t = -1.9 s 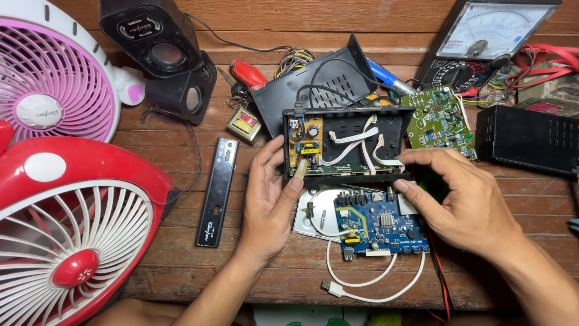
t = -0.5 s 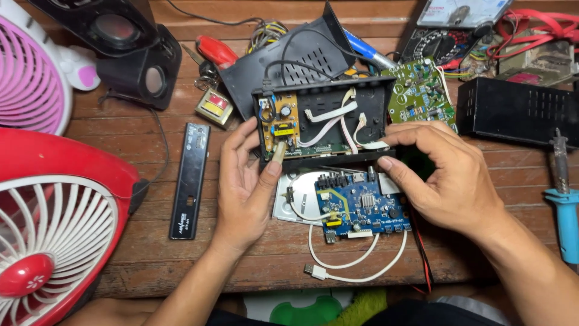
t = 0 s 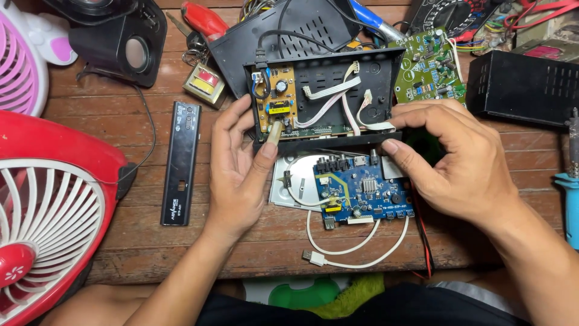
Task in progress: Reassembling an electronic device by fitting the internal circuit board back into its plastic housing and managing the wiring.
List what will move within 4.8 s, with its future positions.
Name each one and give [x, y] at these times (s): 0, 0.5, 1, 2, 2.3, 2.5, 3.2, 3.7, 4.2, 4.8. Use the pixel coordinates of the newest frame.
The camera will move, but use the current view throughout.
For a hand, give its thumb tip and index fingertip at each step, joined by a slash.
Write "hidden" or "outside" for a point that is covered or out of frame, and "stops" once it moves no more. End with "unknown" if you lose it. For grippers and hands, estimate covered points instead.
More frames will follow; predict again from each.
open black set-top box housing with circuit board: [324, 101] [325, 102] [326, 102] [329, 105] [336, 100] [344, 97] [349, 104] [359, 103] [359, 107] [359, 110]
left hand: [272, 143]/[247, 100] [272, 143]/[247, 99] [272, 143]/[248, 99] [279, 146]/[251, 101] [288, 152]/[257, 105] [297, 154]/[264, 104] [281, 155]/[285, 140] [307, 179]/[304, 155] [316, 190]/[294, 158] [320, 195]/[292, 162]
right hand: [389, 143]/[395, 125] [390, 143]/[395, 126] [390, 143]/[395, 126] [394, 143]/[397, 125] [404, 138]/[406, 119] [410, 136]/[420, 112] [427, 122]/[427, 112] [436, 118]/[437, 97] [434, 117]/[453, 82] [430, 117]/[447, 83]

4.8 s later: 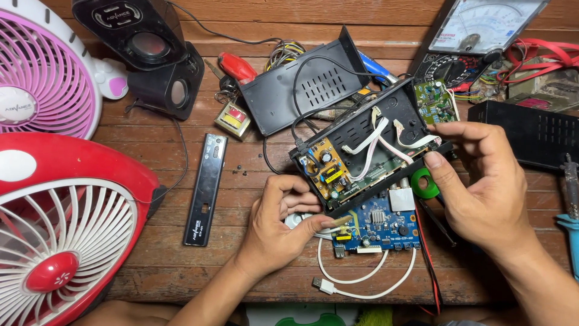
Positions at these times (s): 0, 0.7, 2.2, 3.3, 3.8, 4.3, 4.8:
open black set-top box housing with circuit board: [366, 148] [366, 146] [349, 145] [263, 169] [296, 176] [301, 174] [315, 186]
metal tweezers: [438, 223] [438, 223] [438, 223] [438, 223] [425, 208] [451, 187] [436, 188]
left hand: [329, 223]/[305, 191] [329, 221]/[303, 187] [292, 186]/[271, 151] [201, 143]/[249, 120] [227, 152]/[272, 126] [235, 150]/[256, 111] [276, 167]/[272, 119]
right hand: [430, 157]/[445, 128] [431, 157]/[444, 129] [407, 181]/[432, 135] [420, 190]/[429, 186] [428, 216]/[442, 213] [456, 204]/[468, 197] [439, 192]/[435, 181]

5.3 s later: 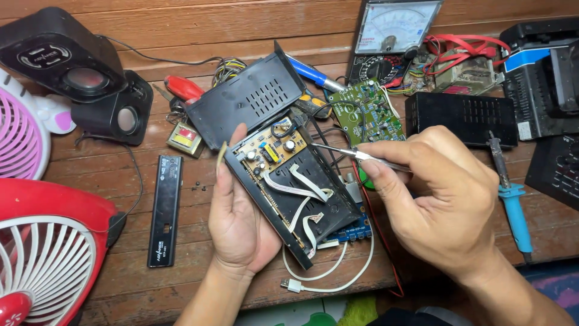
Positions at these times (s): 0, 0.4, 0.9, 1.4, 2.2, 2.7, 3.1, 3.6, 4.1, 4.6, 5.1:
open black set-top box housing with circuit board: [291, 187] [296, 200] [291, 211] [292, 213] [283, 226] [274, 219] [268, 214] [275, 219] [278, 221] [276, 222] [272, 217]
metal tweezers: [362, 157] [340, 166] [331, 181] [325, 184] [332, 195] [327, 190] [318, 191] [323, 191] [317, 192] [335, 194] [330, 184]
left hand: [223, 165]/[243, 126] [228, 171]/[260, 137] [220, 169]/[265, 143] [227, 172]/[267, 144] [241, 184]/[273, 131] [281, 230]/[283, 138] [274, 240]/[279, 142] [263, 207]/[282, 130] [259, 189]/[275, 128] [252, 181]/[272, 124] [232, 170]/[260, 123]
right hand: [367, 160]/[366, 149] [347, 172]/[350, 163] [336, 187]/[342, 183] [329, 188]/[334, 184] [334, 201]/[338, 198] [336, 184]/[327, 219] [325, 193]/[330, 222] [332, 197]/[364, 215] [330, 200]/[333, 204] [327, 201]/[333, 174] [331, 192]/[325, 175]

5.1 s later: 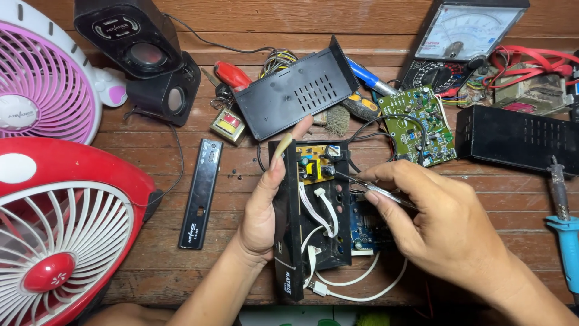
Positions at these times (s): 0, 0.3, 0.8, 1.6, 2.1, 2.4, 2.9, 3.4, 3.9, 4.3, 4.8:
open black set-top box housing with circuit board: [311, 214] [312, 216] [323, 232] [326, 236] [317, 237] [324, 240] [327, 241] [320, 241] [321, 240] [321, 235] [315, 226]
metal tweezers: [375, 188] [369, 175] [356, 186] [368, 194] [357, 194] [365, 194] [363, 194] [380, 202] [383, 203] [378, 194] [461, 176]
left hand: [281, 160]/[308, 118] [275, 160]/[320, 127] [300, 187]/[341, 145] [319, 195]/[354, 149] [322, 184]/[349, 151] [323, 186]/[356, 153] [326, 188]/[355, 154] [321, 182]/[354, 153] [318, 182]/[351, 155] [305, 173]/[343, 151] [282, 159]/[333, 141]
right hand: [374, 196]/[369, 178] [384, 179]/[381, 173] [366, 200]/[360, 187] [382, 201]/[421, 234] [385, 218]/[370, 189] [375, 206]/[413, 229] [380, 207]/[377, 199] [364, 215]/[379, 188] [377, 208]/[376, 192] [380, 206]/[380, 194] [459, 184]/[460, 173]

